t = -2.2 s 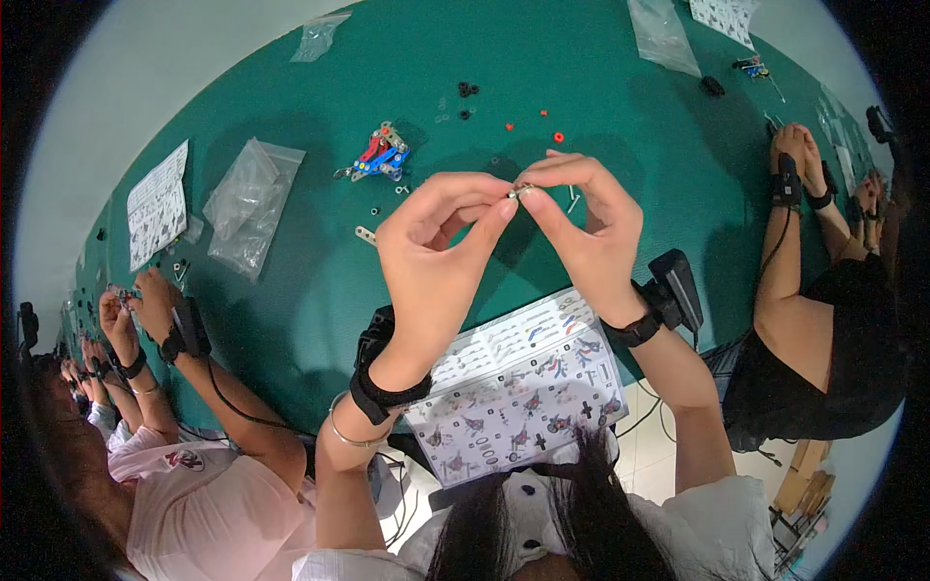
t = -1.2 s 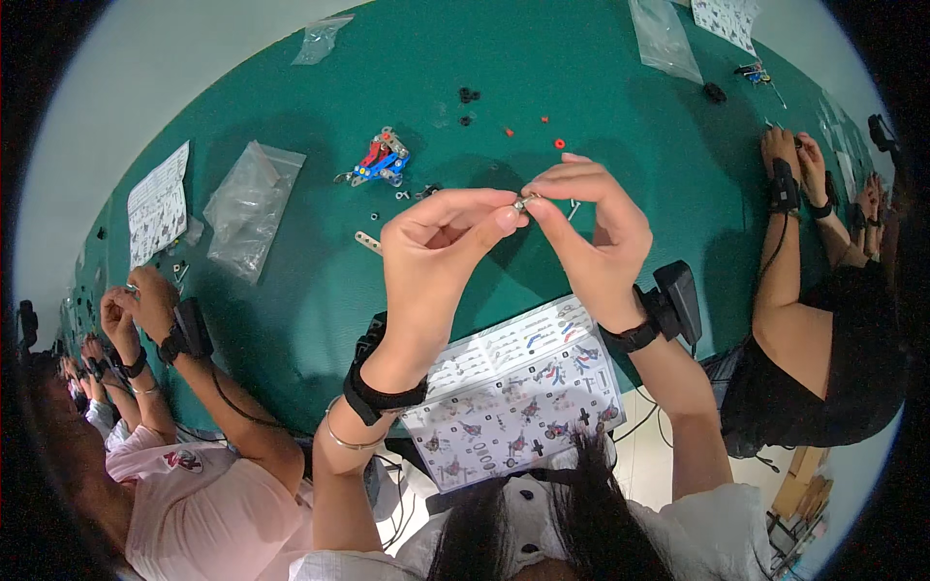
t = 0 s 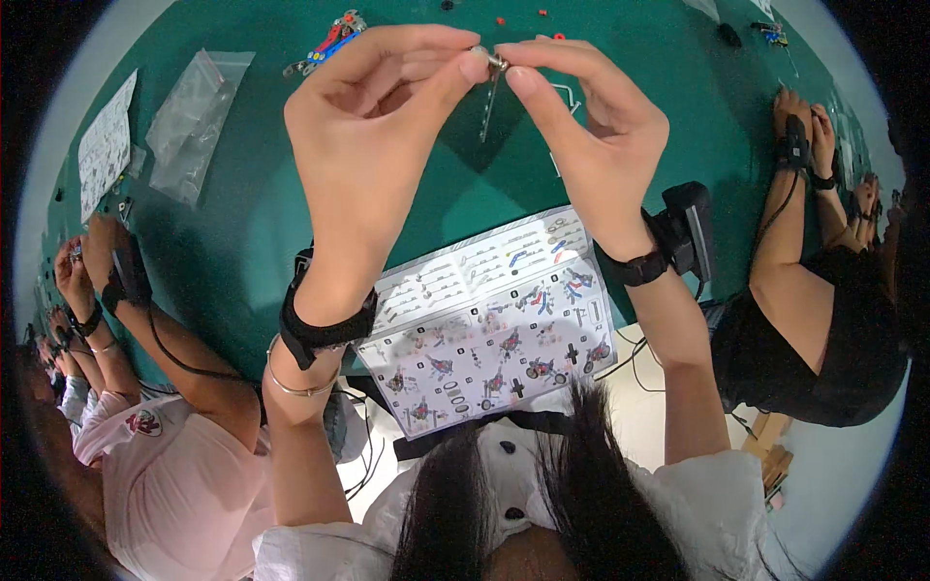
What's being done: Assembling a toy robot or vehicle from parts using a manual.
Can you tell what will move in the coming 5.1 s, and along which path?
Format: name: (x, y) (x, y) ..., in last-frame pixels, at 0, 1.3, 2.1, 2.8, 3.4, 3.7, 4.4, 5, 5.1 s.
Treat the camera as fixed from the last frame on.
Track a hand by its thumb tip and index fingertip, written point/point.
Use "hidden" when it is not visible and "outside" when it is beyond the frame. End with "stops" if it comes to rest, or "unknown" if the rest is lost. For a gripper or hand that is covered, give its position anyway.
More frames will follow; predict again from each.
perforated metal strip with screw: (491, 90) hidden hidden hidden hidden hidden (527, 104) (512, 86) (513, 88)
left hand: (477, 66)/(462, 40) (484, 57)/(496, 44) (495, 61)/(490, 48) (504, 65)/(504, 59) (505, 64)/(509, 53) (521, 91)/(525, 72) (520, 106)/(516, 88) (501, 92)/(499, 74) (505, 95)/(502, 77)
right hand: (514, 79)/(514, 57) (531, 56)/(542, 29) (525, 56)/(527, 33) (537, 49)/(525, 37) (541, 38)/(523, 65) (559, 41)/(541, 103) (529, 96)/(544, 122) (528, 91)/(527, 85) (521, 98)/(522, 99)

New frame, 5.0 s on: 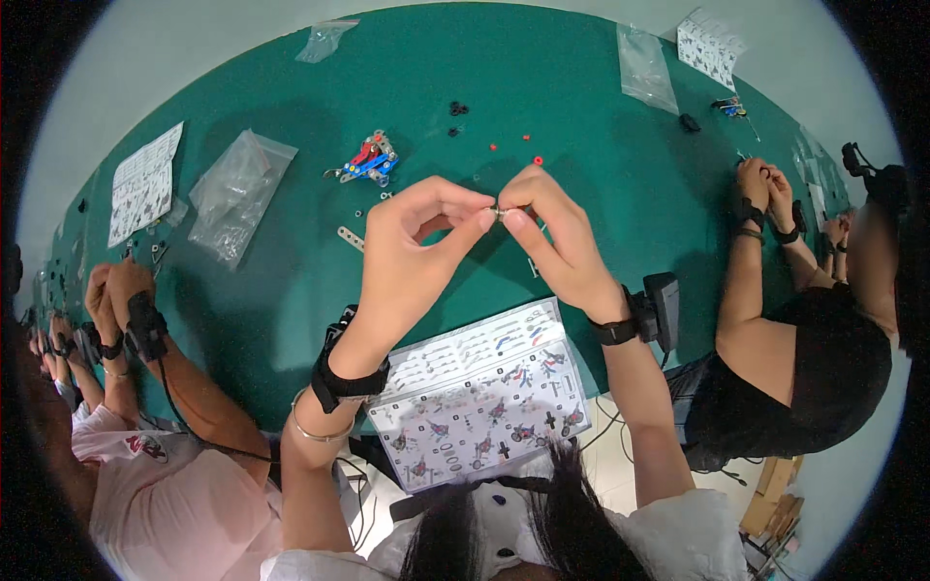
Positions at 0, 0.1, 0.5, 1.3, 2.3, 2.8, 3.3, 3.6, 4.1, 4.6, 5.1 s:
perforated metal strip with screw: (497, 212) (498, 214) (498, 215) (499, 219) (497, 215) (500, 213) (502, 217) (504, 218) (503, 220) (505, 223) (511, 227)
left hand: (490, 217)/(488, 204) (492, 219)/(491, 206) (489, 224)/(490, 215) (489, 223)/(487, 213) (488, 222)/(485, 198) (490, 225)/(488, 212) (489, 224)/(485, 205) (492, 223)/(490, 201) (493, 231)/(493, 211) (494, 236)/(495, 214) (492, 241)/(492, 218)

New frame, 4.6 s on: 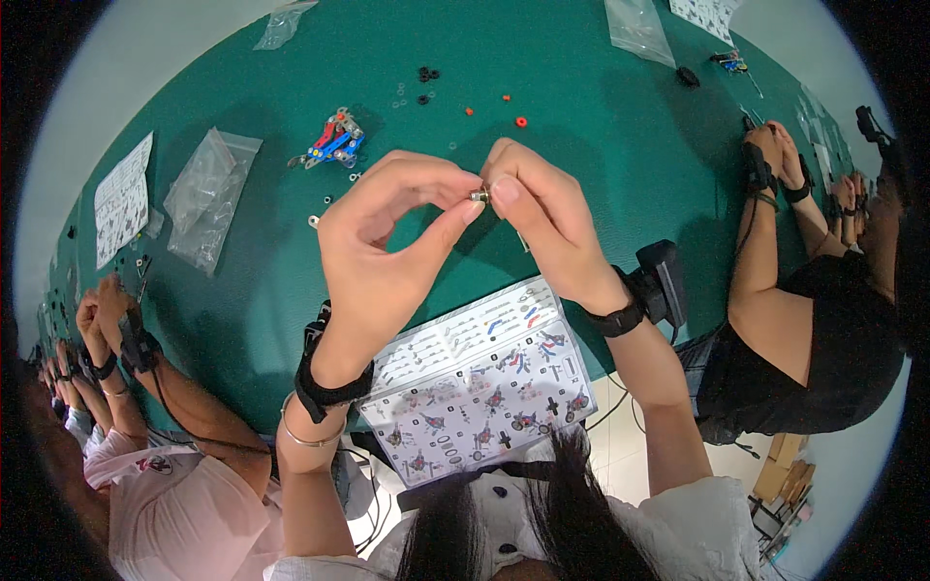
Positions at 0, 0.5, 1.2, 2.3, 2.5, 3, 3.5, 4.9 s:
perforated metal strip with screw: (481, 195) (487, 199) (500, 218) (488, 204) (485, 200) (475, 200) (453, 183) (523, 130)
left hand: (469, 211)/(467, 186) (467, 218)/(462, 191) (479, 236)/(473, 206) (472, 225)/(456, 202) (471, 208)/(452, 207) (457, 192)/(438, 212) (424, 174)/(432, 178) (338, 213)/(329, 195)
right hand: (488, 186)/(494, 198) (492, 206)/(490, 192) (495, 231)/(497, 210) (488, 215)/(487, 200) (483, 215)/(481, 200) (471, 212)/(472, 200) (472, 187)/(463, 188) (571, 128)/(530, 120)

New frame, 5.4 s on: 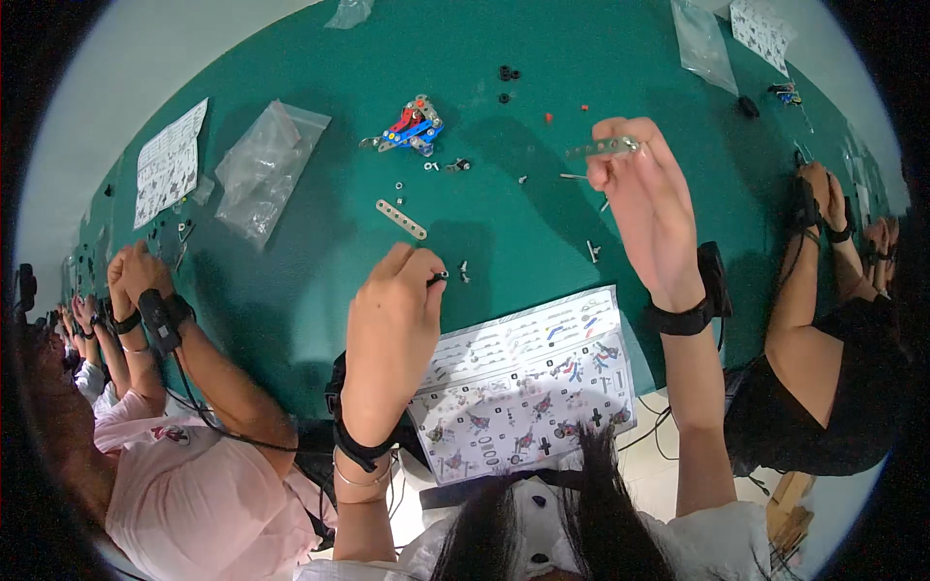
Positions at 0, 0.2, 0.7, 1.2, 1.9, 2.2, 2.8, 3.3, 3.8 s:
perforated metal strip with screw: (603, 147) (592, 148) (569, 154) (514, 219) (505, 228) (503, 225) (503, 229) (497, 234) (501, 236)
small silver nut: hidden hidden hidden (476, 223) (491, 227) (490, 224) (494, 223) (491, 217) (499, 208)
left hand: (436, 285)/(431, 271) (438, 283)/(434, 273) (445, 267)/(437, 267) (472, 239)/(464, 232) (485, 237)/(476, 230) (487, 239)/(478, 229) (480, 237)/(474, 219) (485, 235)/(480, 213) (486, 233)/(483, 211)
right hand: (642, 147)/(605, 137) (630, 149)/(594, 139) (606, 156)/(572, 150) (532, 224)/(519, 221) (519, 243)/(510, 232) (516, 238)/(514, 229) (513, 244)/(514, 231) (512, 237)/(510, 221) (518, 233)/(513, 220)

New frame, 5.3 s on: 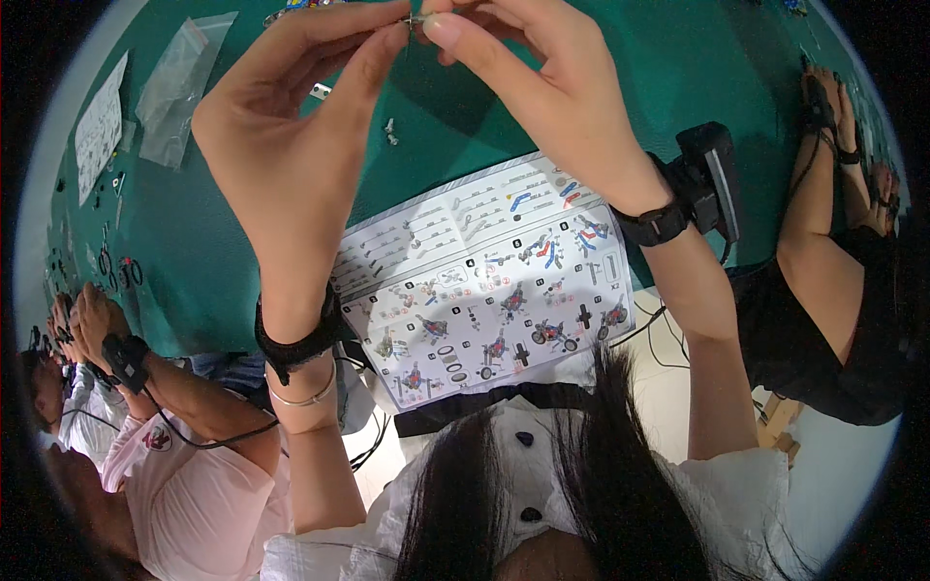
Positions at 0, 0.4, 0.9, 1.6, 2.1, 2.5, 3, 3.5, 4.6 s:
perforated metal strip with screw: (411, 23) (436, 23) hidden hidden (480, 24) (514, 60) (491, 31) (511, 54) (472, 22)
small silver nut: (404, 22) hidden hidden hidden (470, 22) (507, 59) (483, 39) (502, 51) (454, 19)
left hand: (378, 39)/(373, 11) outside outside outside (453, 45)/(442, 6) (477, 81)/(476, 31) (471, 70)/(460, 18) (477, 80)/(478, 34) (452, 45)/outside
right hand: (437, 21)/(438, 17) outside outside outside (491, 18)/(497, 36) (506, 16)/(523, 73) (498, 33)/(505, 55) (511, 15)/(516, 77) (477, 41)/(478, 2)

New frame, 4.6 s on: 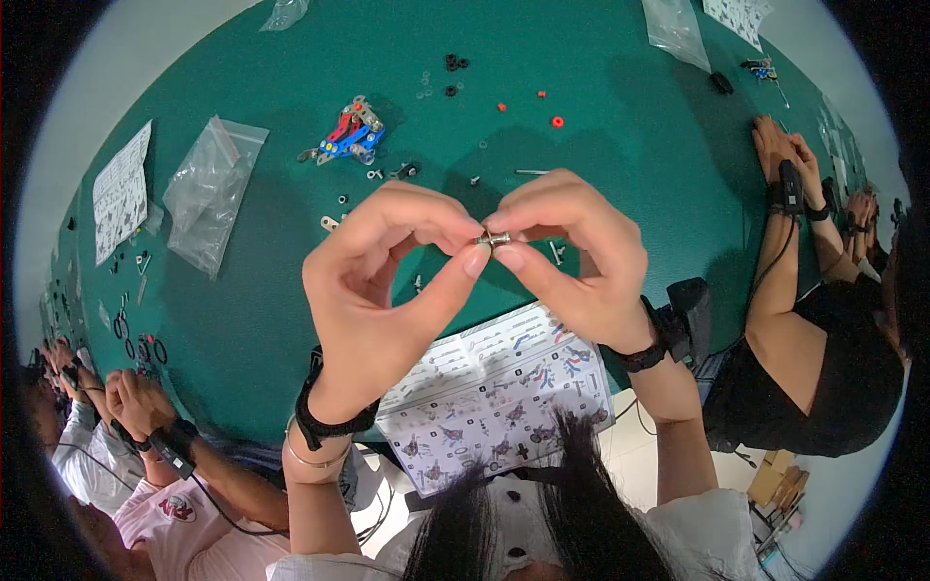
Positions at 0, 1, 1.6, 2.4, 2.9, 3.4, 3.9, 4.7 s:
perforated metal strip with screw: (494, 240) (496, 236) (506, 249) (510, 265) (503, 275) (526, 269) (501, 246) (499, 244)
small silver nut: (481, 240) (487, 239) (499, 248) (506, 265) (502, 265) (521, 272) (494, 247) (492, 244)
left hand: (478, 258)/(470, 226) (474, 259)/(470, 230) (482, 260)/(481, 235) (489, 269)/(494, 244) (493, 281)/(488, 253) (500, 280)/(503, 259) (483, 263)/(478, 241) (480, 263)/(476, 240)
right hand: (496, 249)/(499, 220) (499, 247)/(500, 232) (516, 241)/(512, 246) (502, 278)/(520, 273) (499, 275)/(516, 257) (521, 244)/(523, 257) (504, 248)/(507, 236) (506, 246)/(517, 241)

